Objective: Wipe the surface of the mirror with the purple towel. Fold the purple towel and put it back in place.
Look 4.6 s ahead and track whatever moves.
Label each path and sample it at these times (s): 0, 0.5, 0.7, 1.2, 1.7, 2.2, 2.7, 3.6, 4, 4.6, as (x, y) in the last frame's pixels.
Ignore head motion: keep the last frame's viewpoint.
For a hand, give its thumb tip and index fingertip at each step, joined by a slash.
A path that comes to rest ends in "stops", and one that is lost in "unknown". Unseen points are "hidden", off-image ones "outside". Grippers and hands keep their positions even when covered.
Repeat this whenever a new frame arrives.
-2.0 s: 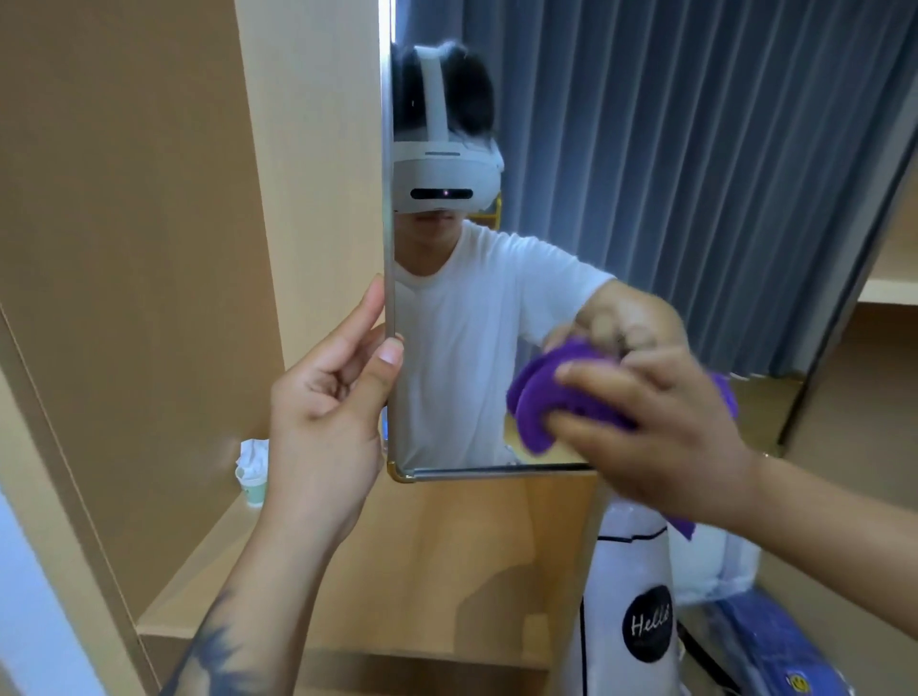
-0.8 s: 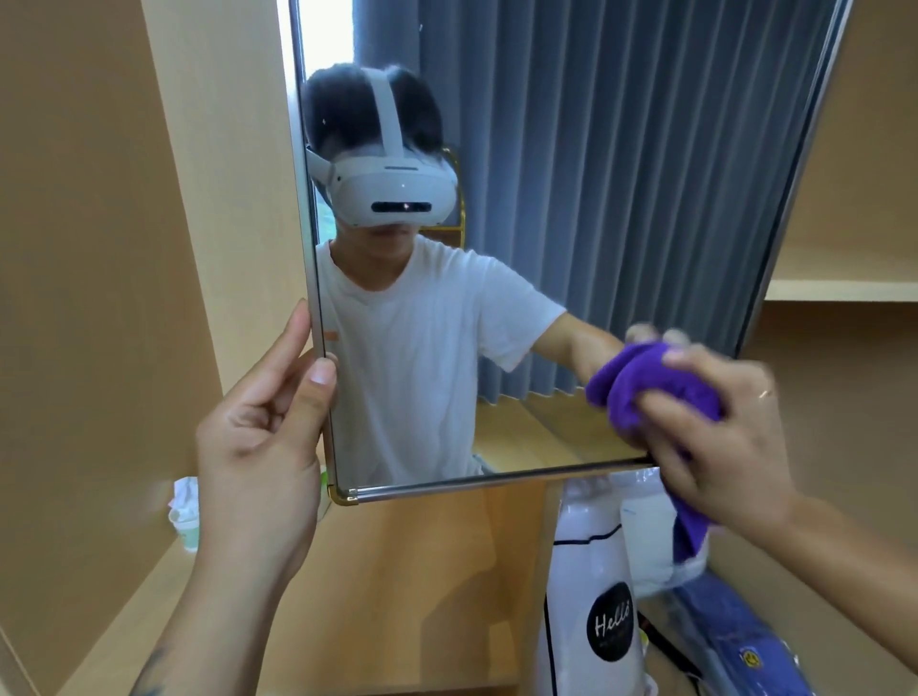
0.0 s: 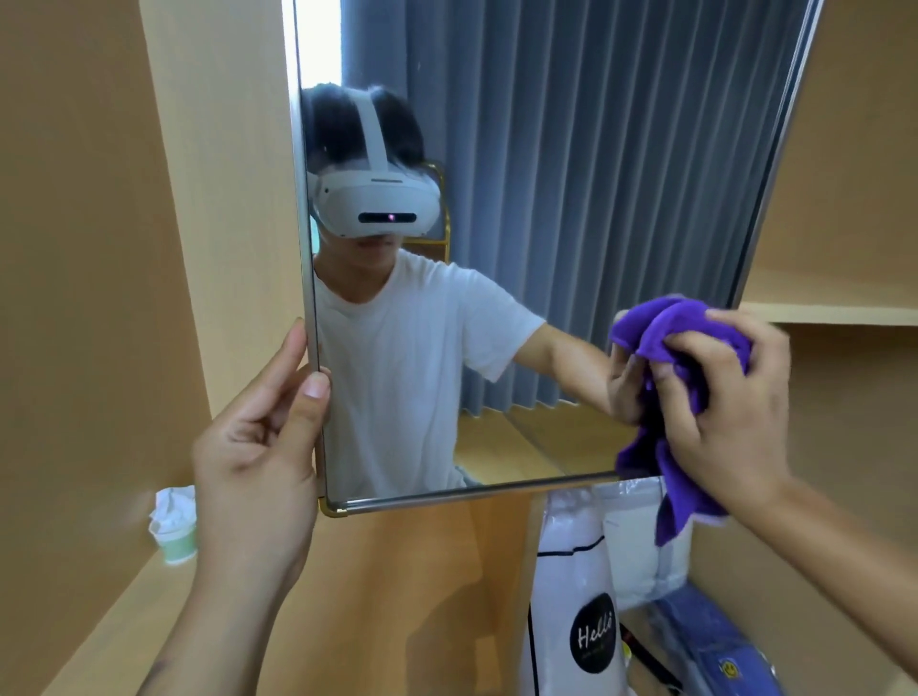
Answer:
purple towel: (677, 376) (597, 366) (422, 416) (621, 412) (414, 478) (390, 510) (421, 681) outside (385, 557) hidden
metal-framed full-length mirror: (528, 244) (541, 243) (539, 239) (549, 241) (552, 250) (545, 269) outside stops
left hand: (323, 373)/(294, 323) (314, 379)/(296, 324) (317, 387)/(312, 336) (315, 390)/(304, 339) (317, 386)/(304, 341) (312, 406)/(295, 349) outside/(402, 658) outside/(403, 637) (183, 383)/(326, 510) outside
right hand: (663, 365)/(675, 336) (592, 342)/(603, 316) (398, 422)/(382, 399) (607, 419)/(612, 389) (391, 492)/(366, 486) (369, 533)/(338, 527) (380, 679)/(423, 630) (441, 604)/(378, 677) (472, 439)/(496, 477) outside

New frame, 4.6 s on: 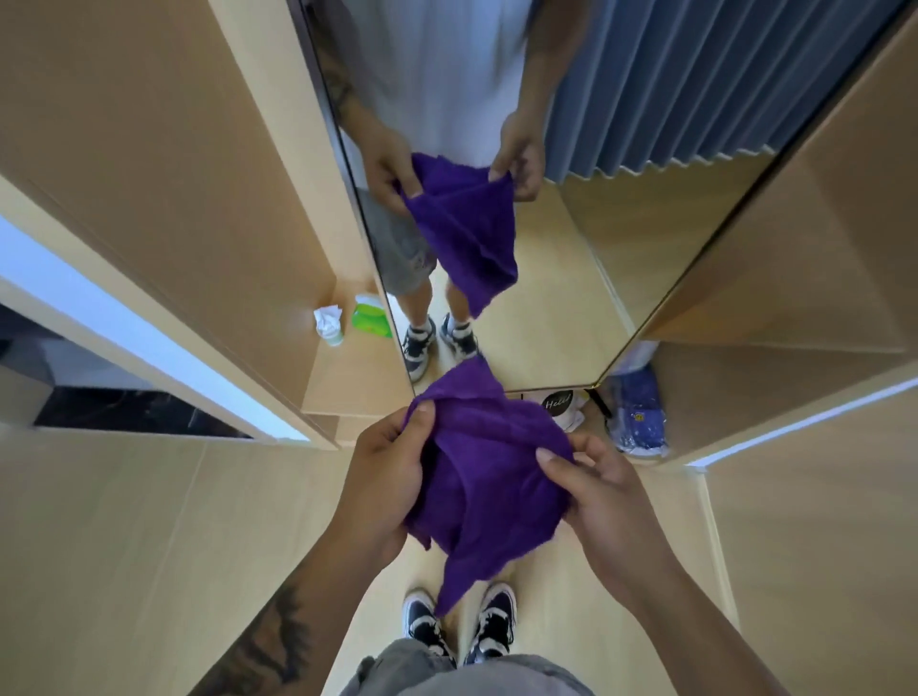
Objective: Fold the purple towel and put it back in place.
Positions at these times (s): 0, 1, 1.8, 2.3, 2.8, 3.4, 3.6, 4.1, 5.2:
purple towel: (485, 474) (440, 473) (454, 485) (462, 518) (474, 502) (488, 481) (479, 512) (475, 463) (473, 496)
left hand: (432, 402)/(459, 418) (388, 374)/(420, 391) (395, 422)/(418, 431) (325, 411)/(342, 407) (322, 427)/(326, 449) (324, 412)/(344, 420) (328, 419)/(346, 421) (315, 410)/(326, 424) (463, 439)/(461, 441)
right hand: (537, 458)/(539, 452) (500, 467)/(514, 446) (544, 477)/(519, 456) (546, 496)/(556, 480) (668, 460)/(667, 452) (647, 473)/(642, 458) (620, 491)/(612, 475) (629, 482)/(627, 445) (515, 427)/(503, 450)

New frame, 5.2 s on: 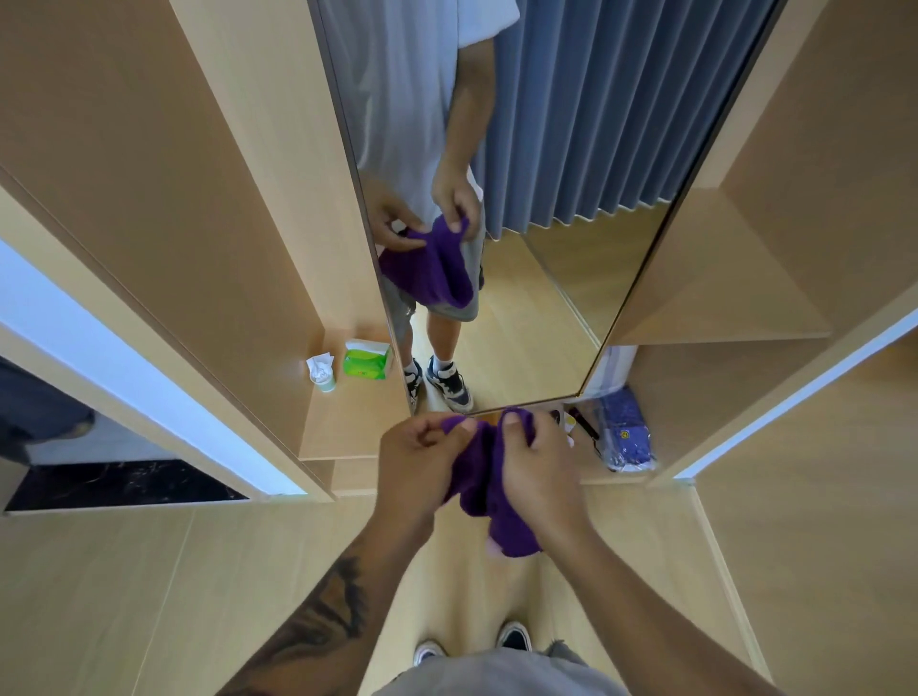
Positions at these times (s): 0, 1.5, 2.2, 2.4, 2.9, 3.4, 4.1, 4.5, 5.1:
purple towel: (485, 474) (489, 443) (490, 486) (503, 493) (482, 501) (487, 504) (494, 485) (453, 508) (354, 495)
left hand: (471, 424)/(470, 426) (402, 402)/(424, 389) (427, 400)/(424, 387) (476, 487)/(471, 438) (450, 478)/(453, 461) (471, 505)/(454, 471) (444, 447)/(459, 467) (416, 499)/(404, 492) (318, 497)/(315, 475)
right hand: (514, 411)/(506, 432) (546, 428)/(558, 393) (533, 437)/(539, 412) (542, 442)/(535, 429) (513, 517)/(512, 472) (504, 512)/(524, 489) (540, 450)/(543, 427) (486, 480)/(479, 453) (368, 499)/(361, 461)

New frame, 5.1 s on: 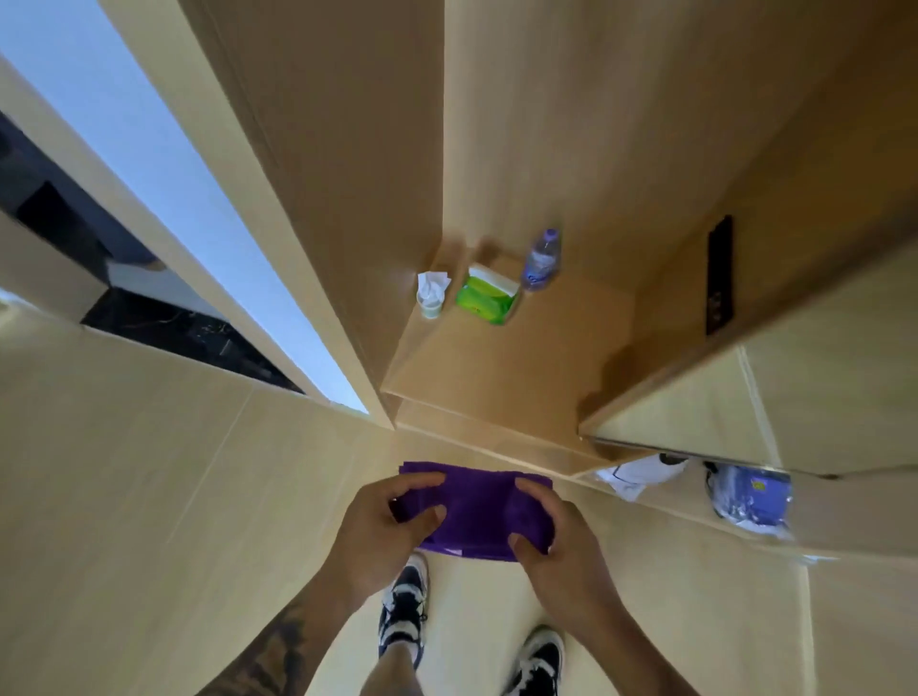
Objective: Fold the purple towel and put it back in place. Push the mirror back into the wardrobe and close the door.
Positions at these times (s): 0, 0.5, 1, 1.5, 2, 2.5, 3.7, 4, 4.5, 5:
purple towel: (475, 511) (463, 402) (460, 387) stops
metal-framed full-length mirror: (796, 380) (796, 380) (796, 380) (796, 380) (796, 380) (796, 380) hidden outside outside outside
left hand: (440, 516)/(445, 485) (437, 411)/(442, 382) (438, 389)/(439, 366) (427, 399)/(432, 361) (402, 441)/(414, 367) (619, 585)/(638, 425) unknown
right hand: (506, 540)/(508, 480) (481, 423)/(491, 391) (477, 418)/(486, 383) (454, 406)/(465, 363) (448, 437)/(471, 366) (802, 683)/(778, 471) unknown

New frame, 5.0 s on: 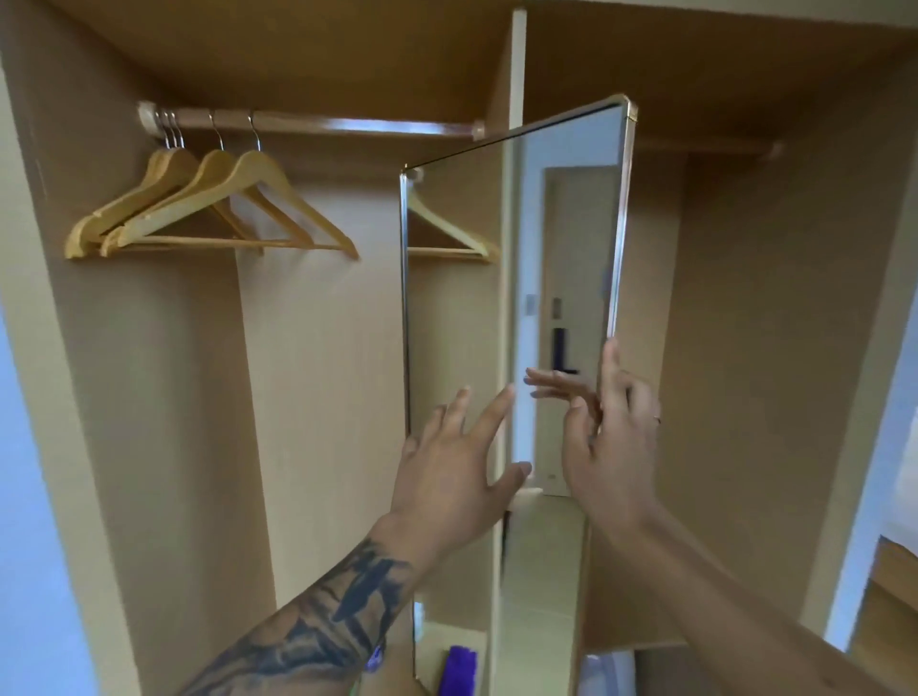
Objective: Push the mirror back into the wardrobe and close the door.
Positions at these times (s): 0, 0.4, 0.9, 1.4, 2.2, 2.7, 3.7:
metal-framed full-length mirror: (505, 431) (499, 430) (483, 419) (481, 415) (473, 416) (471, 415) (472, 433)
left hand: (528, 460)/(508, 379) (537, 516)/(505, 420) (514, 528)/(477, 431) (500, 503)/(477, 423) (444, 488)/(429, 444) (441, 477)/(428, 440) (442, 511)/(427, 473)
right hand: (585, 406)/(615, 337) (546, 408)/(566, 349) (493, 422)/(507, 361) (485, 437)/(498, 377) (471, 431)/(483, 373) (484, 442)/(481, 369) (467, 429)/(473, 406)

